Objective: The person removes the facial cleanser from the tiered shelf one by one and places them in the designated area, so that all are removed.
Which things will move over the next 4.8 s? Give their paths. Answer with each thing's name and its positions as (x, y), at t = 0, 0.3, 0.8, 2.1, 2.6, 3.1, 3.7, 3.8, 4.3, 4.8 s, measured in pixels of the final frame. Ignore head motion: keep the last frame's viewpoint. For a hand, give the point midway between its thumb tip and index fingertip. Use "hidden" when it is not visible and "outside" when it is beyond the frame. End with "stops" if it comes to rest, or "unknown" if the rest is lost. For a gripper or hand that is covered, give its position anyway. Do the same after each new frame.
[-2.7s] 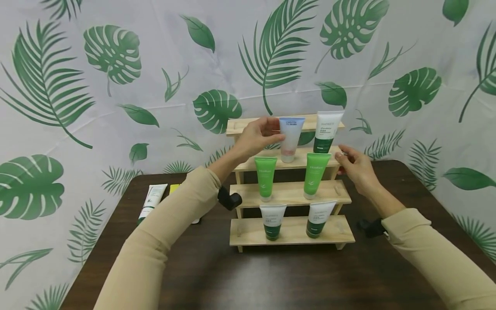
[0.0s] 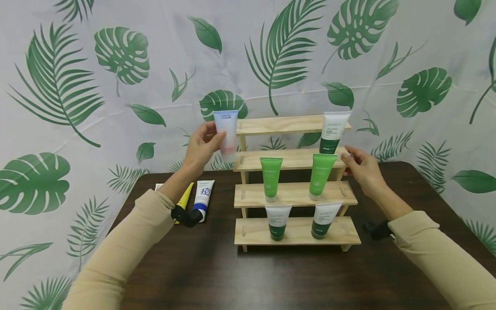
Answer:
pale blue and pink cleanser tube: (226, 134) (219, 139) (205, 150) (160, 175) (148, 181) (140, 189) (139, 196) (140, 197) (142, 198) (143, 199)
left hand: (226, 129) (218, 133) (204, 142) (158, 166) (145, 173) (138, 180) (137, 187) (137, 188) (140, 188) (141, 189)

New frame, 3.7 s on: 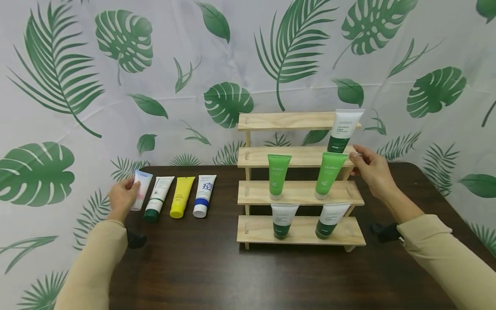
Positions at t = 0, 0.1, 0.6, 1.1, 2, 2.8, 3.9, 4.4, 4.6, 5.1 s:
pale blue and pink cleanser tube: (139, 189) (140, 190) (143, 191) (144, 192) (143, 193) (143, 195) (146, 204) stops
left hand: (137, 180) (138, 181) (140, 181) (142, 182) (139, 186) (137, 185) (241, 136) (283, 123) (306, 120) (337, 121)

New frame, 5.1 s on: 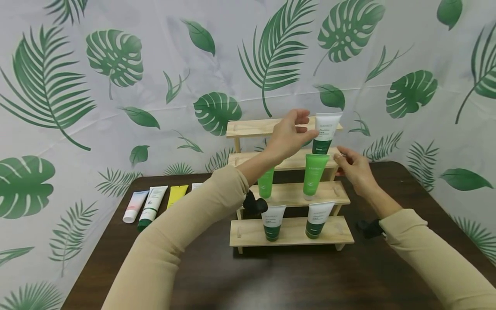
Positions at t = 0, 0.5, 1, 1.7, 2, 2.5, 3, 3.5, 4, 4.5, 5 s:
white and dark green cleanser tube: (325, 135) (325, 135) (325, 135) (322, 132) (319, 127) (304, 120) (277, 118) (251, 124) (228, 136) (211, 159) (203, 197)
left hand: (316, 122) (322, 124) (324, 129) (322, 126) (318, 121) (303, 114) (276, 112) (250, 118) (226, 129) (210, 149) (202, 186)

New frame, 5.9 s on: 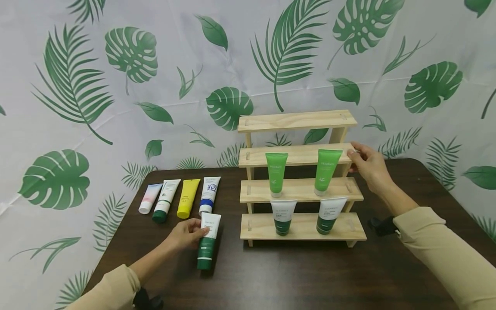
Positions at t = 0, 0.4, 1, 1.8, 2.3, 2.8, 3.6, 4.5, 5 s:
left hand: (211, 229) (208, 235) (206, 236) (204, 235) (202, 233) (204, 215) (262, 178) (278, 172) (276, 172)

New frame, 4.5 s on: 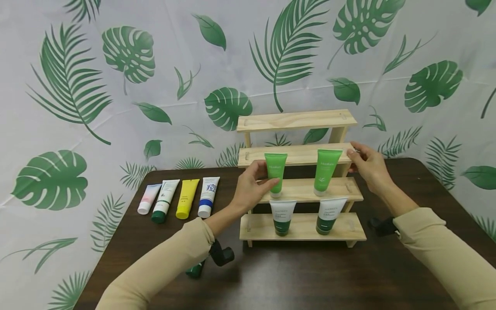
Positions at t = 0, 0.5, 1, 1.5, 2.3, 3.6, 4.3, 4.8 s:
bright green cleanser tube: (275, 174) (273, 175) (243, 170) (217, 193) (186, 234) (183, 247) stops
left hand: (278, 173) (275, 173) (247, 168) (220, 188) (190, 226) (186, 238) (184, 239) (182, 238)

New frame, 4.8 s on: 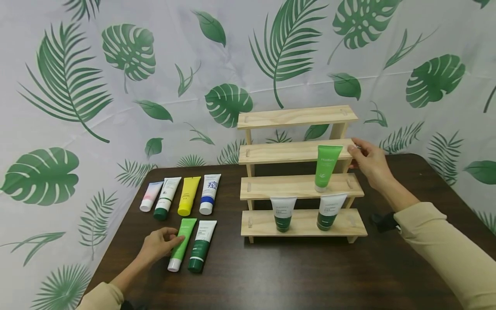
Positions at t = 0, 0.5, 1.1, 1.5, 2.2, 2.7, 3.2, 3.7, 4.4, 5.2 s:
bright green cleanser tube: (181, 244) (179, 258) stops
bright green cleanser tube: (325, 168) (325, 168) (325, 168) (325, 168) (325, 168) (325, 169) (325, 168) (323, 169) (308, 162) (273, 159)
left hand: (183, 234) (199, 205) (266, 174) (295, 166) (320, 165) (327, 165) (330, 166) (328, 165) (313, 160) (278, 155)

